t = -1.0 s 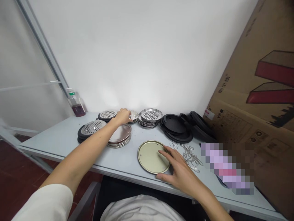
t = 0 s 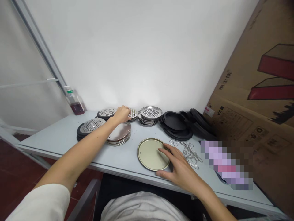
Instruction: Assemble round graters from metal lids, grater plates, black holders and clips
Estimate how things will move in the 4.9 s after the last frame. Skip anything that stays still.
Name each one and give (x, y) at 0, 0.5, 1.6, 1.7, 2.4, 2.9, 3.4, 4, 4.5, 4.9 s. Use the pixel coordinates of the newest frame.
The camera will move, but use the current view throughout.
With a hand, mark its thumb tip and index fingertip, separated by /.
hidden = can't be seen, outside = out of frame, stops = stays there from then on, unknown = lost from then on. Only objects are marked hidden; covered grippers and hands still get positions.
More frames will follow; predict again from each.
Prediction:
gold metal lid: (153, 154) (153, 154) (153, 154) (153, 154) (153, 154) (159, 159) (154, 155) stops
flat grater plate: (132, 113) (133, 113) (134, 115) (134, 115) (133, 113) (155, 147) (154, 153) stops
left hand: (131, 118)/(131, 115) (131, 120)/(132, 114) (134, 121)/(135, 115) (133, 120)/(134, 115) (132, 116)/(132, 114) (152, 161)/(154, 157) (152, 172)/(154, 151) (148, 172)/(149, 145) (148, 172)/(146, 148) (146, 169)/(142, 152)

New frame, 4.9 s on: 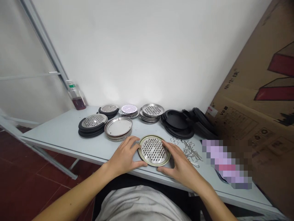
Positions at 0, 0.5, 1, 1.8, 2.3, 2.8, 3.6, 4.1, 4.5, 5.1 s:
left hand: (146, 165)/(143, 148) (147, 164)/(144, 149) (148, 166)/(145, 151) (146, 155)/(144, 141) (144, 149)/(146, 143) (144, 154)/(145, 147) (142, 142)/(145, 142) (143, 142)/(146, 142) (142, 141)/(147, 143) (141, 142)/(147, 144)

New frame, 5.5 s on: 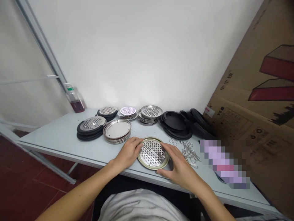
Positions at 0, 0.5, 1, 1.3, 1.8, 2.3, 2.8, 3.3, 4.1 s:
gold metal lid: (153, 154) (151, 154) (151, 155) (151, 154) (150, 154) (151, 154) (151, 153) (147, 162) hidden
perforated silver lid: (151, 112) (151, 112) (151, 112) (151, 112) (151, 112) (154, 112) (154, 104) (155, 141) (152, 150)
left hand: (142, 145)/(146, 141) (147, 171)/(145, 149) unknown

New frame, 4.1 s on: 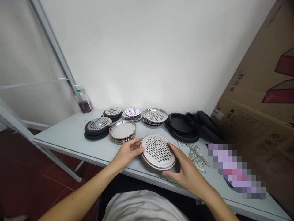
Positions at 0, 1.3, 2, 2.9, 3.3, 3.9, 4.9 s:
black round holder: (210, 124) (210, 124) (210, 124) (210, 124) (210, 124) (210, 124) (212, 118)
left hand: (146, 148)/(145, 139) (150, 168)/(145, 141) (150, 167)/(150, 144) stops
right hand: (165, 170)/(169, 142) (163, 169)/(166, 145) (163, 168)/(165, 147) (163, 168)/(165, 147) (164, 164)/(165, 147) (177, 150)/(176, 141) (212, 110)/(210, 108)

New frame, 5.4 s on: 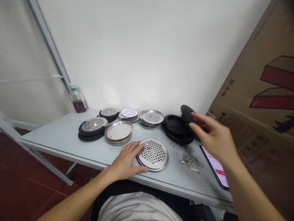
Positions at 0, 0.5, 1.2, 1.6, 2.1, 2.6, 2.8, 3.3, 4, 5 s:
perforated silver lid: (153, 153) (167, 157) (167, 157) (155, 166) (164, 155) (172, 145) (174, 142) (171, 143) (161, 152) (159, 154)
black round holder: (190, 117) (151, 146) (153, 148) (151, 147) (153, 151) (155, 155) (156, 157) (154, 156) (151, 163) (152, 162)
left hand: (147, 170)/(145, 143) (146, 169)/(145, 142) (144, 160)/(143, 149) (144, 160)/(141, 151) (146, 166)/(141, 156) (139, 160)/(147, 160) (137, 155)/(146, 157) (139, 163)/(151, 161) (144, 155)/(145, 152) (147, 174)/(150, 152)
right hand: (192, 124)/(192, 115) (150, 162)/(142, 156) (168, 149)/(166, 145) (166, 152)/(163, 150) unknown

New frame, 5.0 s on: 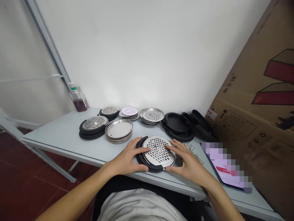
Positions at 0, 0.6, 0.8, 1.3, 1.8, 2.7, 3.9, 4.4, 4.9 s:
perforated silver lid: (158, 152) (156, 152) (156, 151) (155, 152) (154, 151) (155, 130) hidden hidden hidden
black round holder: (151, 159) (151, 159) (151, 158) (151, 158) (151, 158) (150, 140) (153, 151) (153, 150) (155, 150)
left hand: (147, 172)/(150, 149) (147, 171)/(148, 151) (147, 170)/(148, 152) (147, 171)/(146, 151) (148, 175)/(147, 149) (140, 146)/(141, 136) (145, 163)/(142, 142) (144, 156)/(142, 143) (155, 154)/(158, 152)
right hand: (166, 168)/(165, 146) (164, 168)/(163, 146) (166, 167)/(163, 147) (164, 167)/(162, 146) (163, 166)/(163, 145) (166, 158)/(169, 136) (181, 145)/(179, 140) (186, 150)/(179, 147) (186, 156)/(180, 153)

